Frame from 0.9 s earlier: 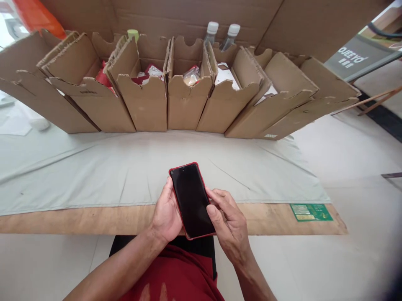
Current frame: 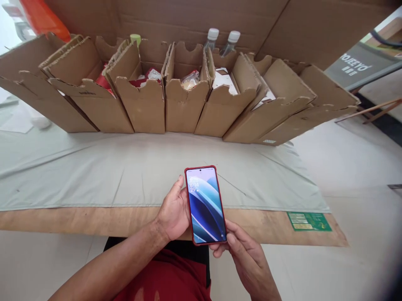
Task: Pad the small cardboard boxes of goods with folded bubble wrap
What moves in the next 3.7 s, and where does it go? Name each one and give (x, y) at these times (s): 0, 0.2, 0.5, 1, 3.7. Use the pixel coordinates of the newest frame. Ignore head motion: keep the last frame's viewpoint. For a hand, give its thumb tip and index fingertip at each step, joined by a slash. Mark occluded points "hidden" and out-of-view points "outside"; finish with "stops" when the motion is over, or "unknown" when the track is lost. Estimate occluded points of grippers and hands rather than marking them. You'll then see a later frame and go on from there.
smartphone in a red case: (205, 205) (219, 206) (255, 208) (313, 203) hidden
small cardboard box of purple-and-white packs: (35, 88) (35, 88) (35, 88) (35, 88) (8, 111)
left hand: (185, 175)/(209, 185) (189, 177)/(216, 188) (171, 181)/(190, 182) (153, 181)/(170, 186) (33, 140)/(41, 145)
right hand: (230, 234)/(215, 219) (241, 235)/(226, 220) (281, 240)/(267, 224) (339, 229)/(324, 220) (151, 191)/(142, 185)

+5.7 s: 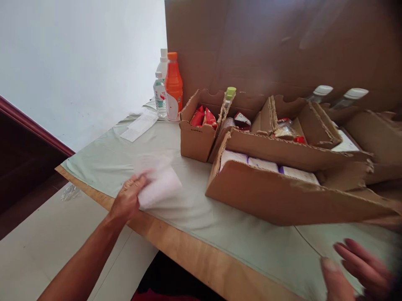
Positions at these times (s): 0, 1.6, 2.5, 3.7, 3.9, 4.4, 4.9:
bubble wrap sheet: (157, 182) (294, 291) (244, 248) (229, 251) (225, 238) (231, 241) (235, 242)
left hand: (148, 172)/(152, 171) (213, 249)/(207, 242) (207, 255)/(216, 229) (213, 231)/(212, 205) (204, 222)/(208, 201) (208, 227)/(214, 224) (210, 225)/(215, 220)

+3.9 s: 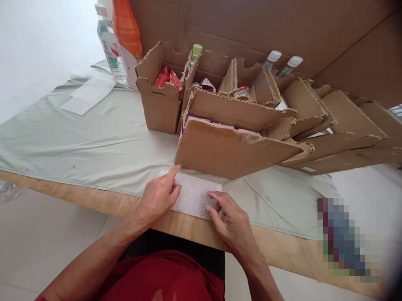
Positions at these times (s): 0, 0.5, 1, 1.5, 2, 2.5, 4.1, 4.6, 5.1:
small cardboard box of purple-and-white packs: (234, 138) (234, 138) (234, 138) (234, 138) (234, 138) (234, 138) (217, 126) (72, 139) (72, 133)
bubble wrap sheet: (192, 195) (197, 196) (200, 196) (203, 208) (294, 88) (235, 129) (214, 108) stops
left hand: (175, 186)/(179, 168) (179, 190)/(185, 186) (180, 188)/(184, 183) (176, 195)/(178, 188) (223, 59)/(207, 89) (207, 124)/(209, 121) (170, 157)/(153, 126) (73, 166)/(37, 153) unknown
right hand: (212, 205)/(208, 196) (217, 200)/(210, 192) (218, 193)/(220, 201) (238, 213)/(242, 216) (378, 96)/(399, 77) (267, 137)/(272, 137) (262, 161)/(259, 137) (127, 125)/(135, 95) (128, 146)/(128, 120)

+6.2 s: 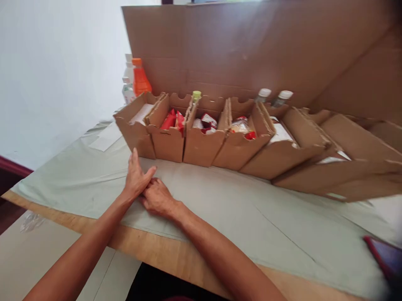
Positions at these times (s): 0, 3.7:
left hand: (153, 167)/(136, 148) (194, 227)/(210, 221)
right hand: (140, 200)/(136, 193) (360, 158)/(366, 158)

